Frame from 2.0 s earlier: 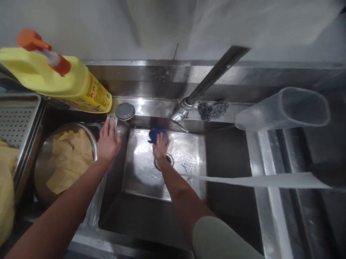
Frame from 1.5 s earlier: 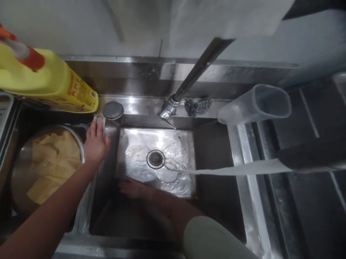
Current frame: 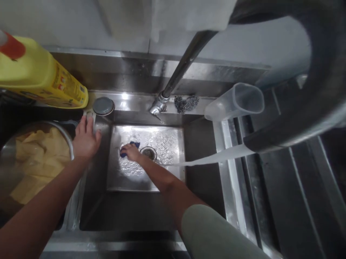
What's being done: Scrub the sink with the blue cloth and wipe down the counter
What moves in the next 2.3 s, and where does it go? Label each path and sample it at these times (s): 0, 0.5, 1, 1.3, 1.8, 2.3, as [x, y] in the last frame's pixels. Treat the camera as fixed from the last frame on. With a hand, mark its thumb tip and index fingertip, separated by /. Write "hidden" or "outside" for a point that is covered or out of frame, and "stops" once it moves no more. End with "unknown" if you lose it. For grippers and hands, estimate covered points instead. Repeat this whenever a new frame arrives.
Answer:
blue cloth: [129, 148] [178, 163] [151, 166] [150, 176] [170, 132] [162, 176]
right hand: [127, 156]/[121, 154] [173, 165]/[178, 163] [162, 180]/[158, 173] [159, 178]/[157, 175] [175, 139]/[174, 135] [150, 175]/[156, 174]

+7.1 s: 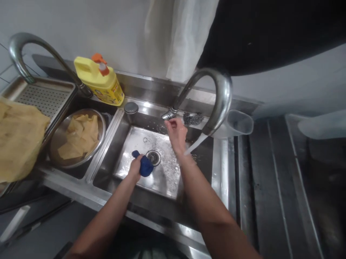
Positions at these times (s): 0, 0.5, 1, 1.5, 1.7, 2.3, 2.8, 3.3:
blue cloth: [144, 165] [82, 180] [94, 181] [95, 181] [96, 180] [96, 179] [94, 181] [93, 182]
round metal drain strainer: [154, 158] [154, 158] [152, 158] [152, 159] [151, 160] [151, 162] [150, 165] [152, 174]
left hand: [141, 155]/[142, 158] [80, 164]/[77, 167] [87, 180]/[82, 183] [88, 182]/[85, 179] [88, 181]/[85, 179] [88, 182]/[84, 179] [87, 182]/[84, 180] [86, 184]/[83, 181]
right hand: [165, 124]/[169, 123] [159, 151]/[161, 153] [148, 162]/[152, 161] [154, 166]/[153, 163] [154, 166]/[154, 163] [154, 168]/[155, 165] [154, 169]/[155, 165] [156, 177]/[157, 173]

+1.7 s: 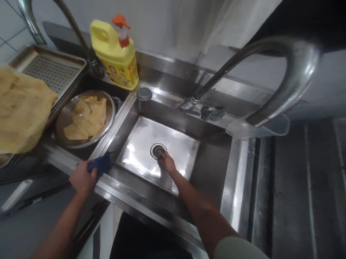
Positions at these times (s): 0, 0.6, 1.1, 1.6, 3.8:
blue cloth: [101, 164] [90, 181] [80, 192] [71, 211] [86, 226]
round metal drain strainer: [159, 152] [158, 154] [157, 156] [160, 166] [125, 258]
right hand: [161, 159]/[160, 156] [161, 161]/[162, 157] [160, 162]/[162, 158] [164, 169]/[164, 165] outside

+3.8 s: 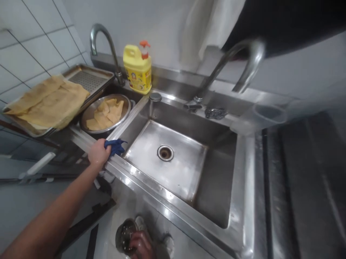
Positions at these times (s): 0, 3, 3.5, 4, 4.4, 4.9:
blue cloth: [115, 147] outside stops
large steel bowl: [106, 114] [147, 133] [176, 156] [201, 169] [199, 163] [195, 167]
bunch of small yellow sheets: [106, 114] [157, 114] [196, 129] [206, 144] [164, 106] [195, 72]
left hand: [109, 145]/[106, 143] [131, 143]/[127, 143] [152, 149]/[143, 138] [190, 153]/[191, 146] [148, 120]/[148, 115] [170, 124]/[166, 129]
right hand: [138, 250]/[134, 241] [210, 97]/[196, 108] [229, 164]/[221, 161] [243, 179]/[240, 183] [245, 176]/[246, 177] [247, 189]/[241, 189]

